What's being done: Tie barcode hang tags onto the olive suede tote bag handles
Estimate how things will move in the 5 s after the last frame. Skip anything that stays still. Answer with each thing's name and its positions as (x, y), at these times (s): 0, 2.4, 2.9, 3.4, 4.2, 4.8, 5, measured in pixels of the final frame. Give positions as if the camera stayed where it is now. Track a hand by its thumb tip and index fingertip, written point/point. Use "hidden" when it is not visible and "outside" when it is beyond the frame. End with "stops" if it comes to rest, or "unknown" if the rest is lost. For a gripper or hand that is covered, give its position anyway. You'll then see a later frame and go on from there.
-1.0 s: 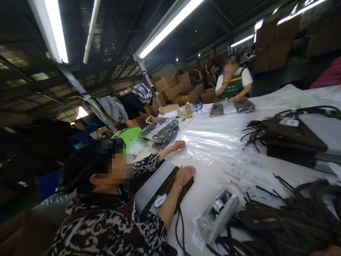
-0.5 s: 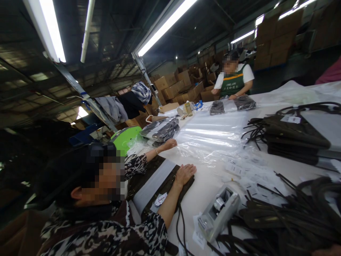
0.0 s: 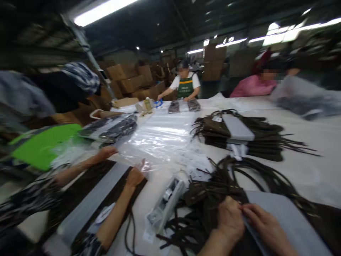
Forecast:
white barcode hang tag with clear pouch: hidden outside outside hidden (334, 249) outside outside
right hand: (245, 210)/(243, 212) outside outside unknown

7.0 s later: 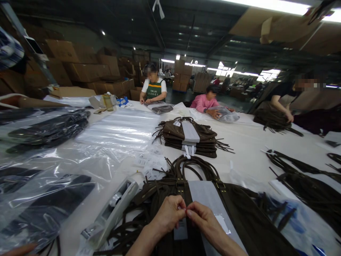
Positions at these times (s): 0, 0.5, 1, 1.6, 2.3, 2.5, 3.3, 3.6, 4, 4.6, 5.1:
white barcode hang tag with clear pouch: (223, 225) (221, 217) (215, 213) (211, 211) (194, 215) (192, 213) (191, 207) stops
left hand: (186, 212)/(188, 213) (172, 180)/(177, 180) (180, 180)/(183, 181) (181, 182)/(183, 181) (173, 174)/(175, 176) (170, 173)/(173, 174) (173, 179)/(173, 173) (172, 178)/(174, 172) (173, 179)/(174, 173) (172, 179)/(174, 174) (173, 183)/(176, 178)
right hand: (188, 210)/(186, 217) (188, 188)/(189, 197) (186, 185)/(185, 190) (183, 183)/(183, 189) (183, 184)/(181, 183) (181, 180)/(178, 179) (178, 177)/(176, 179) (178, 178)/(175, 180) stops

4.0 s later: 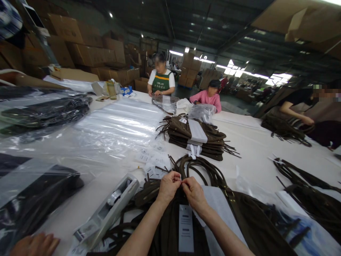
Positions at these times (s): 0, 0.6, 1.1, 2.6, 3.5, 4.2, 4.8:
white barcode hang tag with clear pouch: (200, 220) (200, 219) (200, 219) (194, 211) hidden (190, 198) (198, 201)
left hand: (179, 182)/(181, 177) (179, 183)/(181, 177) (180, 187)/(183, 181) (176, 184)/(178, 180) (177, 183)/(177, 181) (179, 185)/(181, 186) (184, 182)/(181, 189)
right hand: (185, 183)/(182, 185) (184, 184)/(182, 186) (185, 185)/(183, 186) (182, 182)/(179, 182) (184, 182)/(180, 183) (192, 199)/(193, 195) (196, 195)/(201, 198)

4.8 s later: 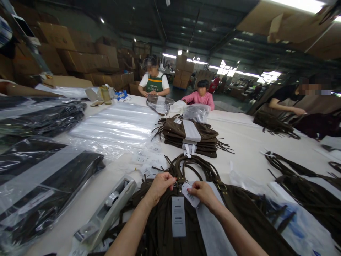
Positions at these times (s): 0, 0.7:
white barcode hang tag with clear pouch: (191, 194) (181, 197)
left hand: (177, 178)/(174, 184) (176, 198)/(174, 200)
right hand: (189, 190)/(193, 192) (182, 197)/(184, 197)

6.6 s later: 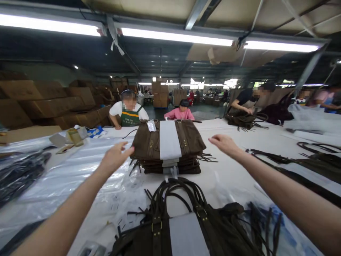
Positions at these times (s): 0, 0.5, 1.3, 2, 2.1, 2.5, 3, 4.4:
right hand: (211, 140)/(212, 143) outside outside outside outside outside outside outside

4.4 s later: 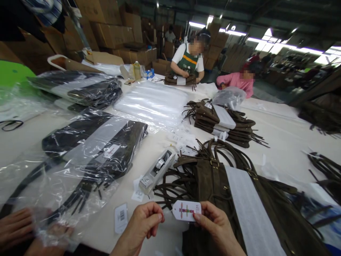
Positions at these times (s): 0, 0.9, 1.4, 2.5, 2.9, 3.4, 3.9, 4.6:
white barcode hang tag with clear pouch: (187, 210) (208, 214) (218, 222) hidden hidden hidden hidden (220, 174)
left hand: (163, 214)/(163, 218) (167, 207)/(166, 216) (211, 215)/(211, 219) (212, 162)/(215, 160) (215, 160)/(217, 158) (217, 161)/(220, 160) (214, 159)/(215, 160) (212, 159)/(210, 159)
right hand: (197, 213)/(194, 213) (219, 218)/(215, 216) (228, 227)/(222, 201) (230, 163)/(229, 166) (227, 162)/(226, 166) (222, 161)/(221, 164) (223, 164)/(220, 164) (224, 172)/(223, 164)

